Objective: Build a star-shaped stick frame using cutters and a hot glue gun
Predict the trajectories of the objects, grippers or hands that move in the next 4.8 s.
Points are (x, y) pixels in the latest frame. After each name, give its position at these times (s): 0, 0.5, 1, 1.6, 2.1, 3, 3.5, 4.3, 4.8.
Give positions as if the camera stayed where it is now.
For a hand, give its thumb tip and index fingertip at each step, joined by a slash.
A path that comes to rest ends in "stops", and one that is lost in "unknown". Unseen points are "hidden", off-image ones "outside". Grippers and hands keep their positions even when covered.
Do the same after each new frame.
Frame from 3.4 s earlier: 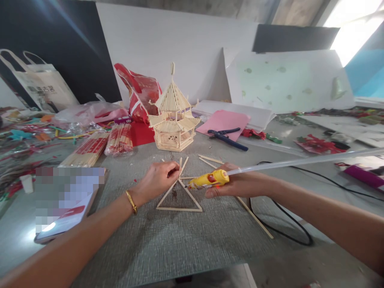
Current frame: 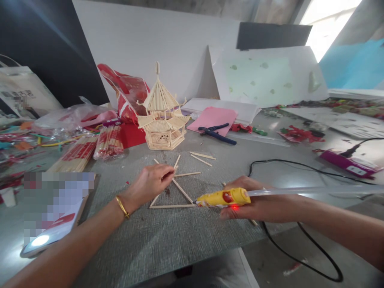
yellow hot glue gun: hidden hidden (242, 180) (234, 158) (234, 160) stops
short wooden stick: (176, 168) (177, 171) (182, 183) (185, 193) (186, 193) (187, 194) (180, 185) stops
left hand: (173, 174)/(175, 177) (174, 176)/(176, 177) (176, 183)/(177, 184) (174, 188)/(177, 191) (174, 188)/(179, 189) (175, 189)/(176, 193) (169, 173)/(172, 171) (176, 176)/(175, 178) (177, 178)/(177, 178)

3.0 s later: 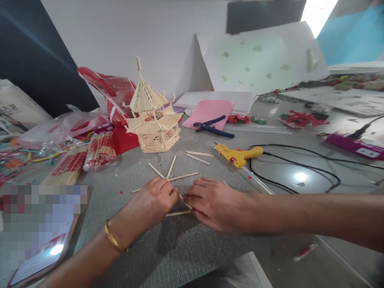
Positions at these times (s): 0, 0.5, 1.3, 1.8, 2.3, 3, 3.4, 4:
short wooden stick: (183, 200) (175, 191) (175, 190) (174, 189) (175, 188) (173, 188) (178, 192) (180, 196)
left hand: (170, 196)/(172, 199) (161, 179)/(166, 176) (171, 181)/(171, 182) (172, 183)/(172, 182) (171, 181)/(172, 182) (165, 168)/(169, 169) (167, 180)/(169, 184) (171, 183)/(170, 188)
right hand: (192, 212)/(190, 209) (188, 211)/(189, 208) (181, 198)/(189, 198) (181, 194)/(188, 196) (181, 192)/(188, 197) (181, 192)/(188, 197) (182, 188)/(183, 193) (193, 212)/(193, 211)

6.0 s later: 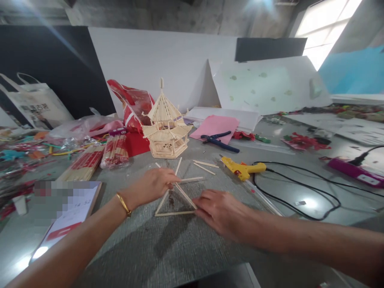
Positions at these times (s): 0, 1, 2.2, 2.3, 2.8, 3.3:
star-shaped stick frame: (175, 183) (174, 186) (175, 189) (174, 189) (175, 190) (174, 193)
left hand: (174, 185)/(182, 185) (168, 173)/(171, 173) (162, 186)/(164, 189) (162, 186)/(163, 189) (157, 185)/(158, 186) (149, 180)/(149, 179)
right hand: (197, 211)/(197, 212) (188, 198)/(193, 200) (188, 192)/(192, 198) (189, 193)/(193, 198) (197, 196)/(196, 197) (197, 191)/(194, 193)

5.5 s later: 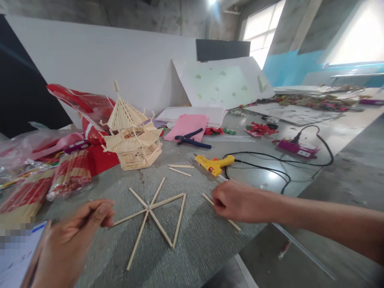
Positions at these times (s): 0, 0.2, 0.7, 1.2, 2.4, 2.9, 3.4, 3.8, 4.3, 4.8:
long wooden stick: (221, 212) (207, 200) (160, 224) (157, 227) (159, 194) (172, 165) (143, 181) (162, 194) (162, 190) (162, 187)
short wooden stick: (180, 171) (180, 171) (180, 171) (180, 171) (180, 171) (180, 171) (180, 171) (180, 171) (175, 163) (175, 166)
left hand: (108, 205)/(109, 205) (112, 205)/(112, 200) (114, 203)/(116, 200) (117, 205)/(119, 207) (117, 207)/(120, 205) (127, 188)/(130, 186) (141, 166)/(142, 174) (156, 181)/(150, 191) (172, 184)/(169, 185) (163, 187)/(159, 187)
right hand: (220, 204)/(224, 209) (209, 197)/(209, 202) (163, 218)/(167, 223) (160, 222)/(162, 231) (160, 191)/(165, 191) (172, 162)/(176, 167) (157, 168)/(158, 171) (184, 173)/(184, 171) (185, 169)/(188, 172) (181, 170)/(183, 175)

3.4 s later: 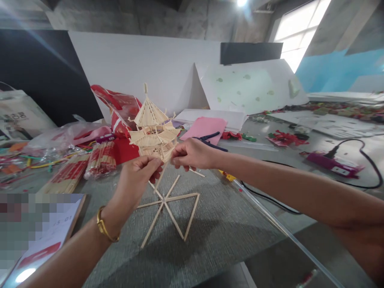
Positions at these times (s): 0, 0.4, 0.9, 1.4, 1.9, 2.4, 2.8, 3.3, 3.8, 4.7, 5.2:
long wooden stick: (163, 173) (176, 189) (176, 185) (176, 182) (173, 186) (156, 183) (140, 180) (125, 175) (128, 175) (168, 169) (195, 163)
short wooden stick: (198, 173) (198, 173) (191, 162) (191, 164) (182, 162) (167, 159) (135, 169) (123, 171) (127, 172) (127, 175) (134, 177)
left hand: (162, 159)/(162, 167) (172, 175)/(166, 184) (185, 181)/(183, 182) (177, 183)/(174, 182) (178, 180)/(172, 181) (171, 177)/(172, 178) (138, 176)/(140, 182) (125, 173)/(124, 177) (130, 172)/(131, 171) (130, 173)/(128, 173) (139, 177)/(136, 176)
right hand: (175, 163)/(176, 167) (198, 173)/(197, 171) (200, 169)/(202, 173) (197, 169)/(198, 173) (184, 167)/(187, 170) (169, 162)/(172, 167) (139, 175)/(142, 178) (131, 177)/(133, 179) (133, 177)/(135, 179) (169, 173)/(170, 171) (188, 164)/(190, 162)

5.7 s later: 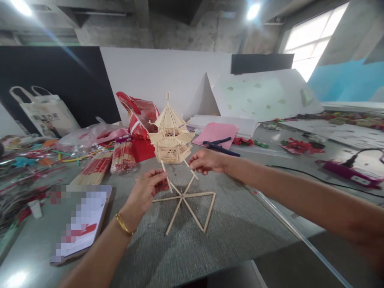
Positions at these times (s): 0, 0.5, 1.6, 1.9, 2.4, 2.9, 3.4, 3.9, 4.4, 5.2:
long wooden stick: (194, 170) (171, 177) (193, 213) (192, 213) (191, 213) (191, 213) (210, 179) (233, 170) (210, 179) hidden
short wooden stick: (167, 176) (166, 173) (168, 176) (167, 176) (167, 176) (167, 176) (167, 179) (193, 163) (189, 162) (189, 162)
left hand: (169, 175)/(166, 174) (171, 175)/(169, 175) (170, 177)/(168, 176) (171, 177)/(168, 177) (171, 178)/(168, 177) (171, 178)/(169, 176) (170, 178)/(169, 179) (190, 163)/(190, 167) (176, 185)/(176, 186) (169, 194)/(166, 199)

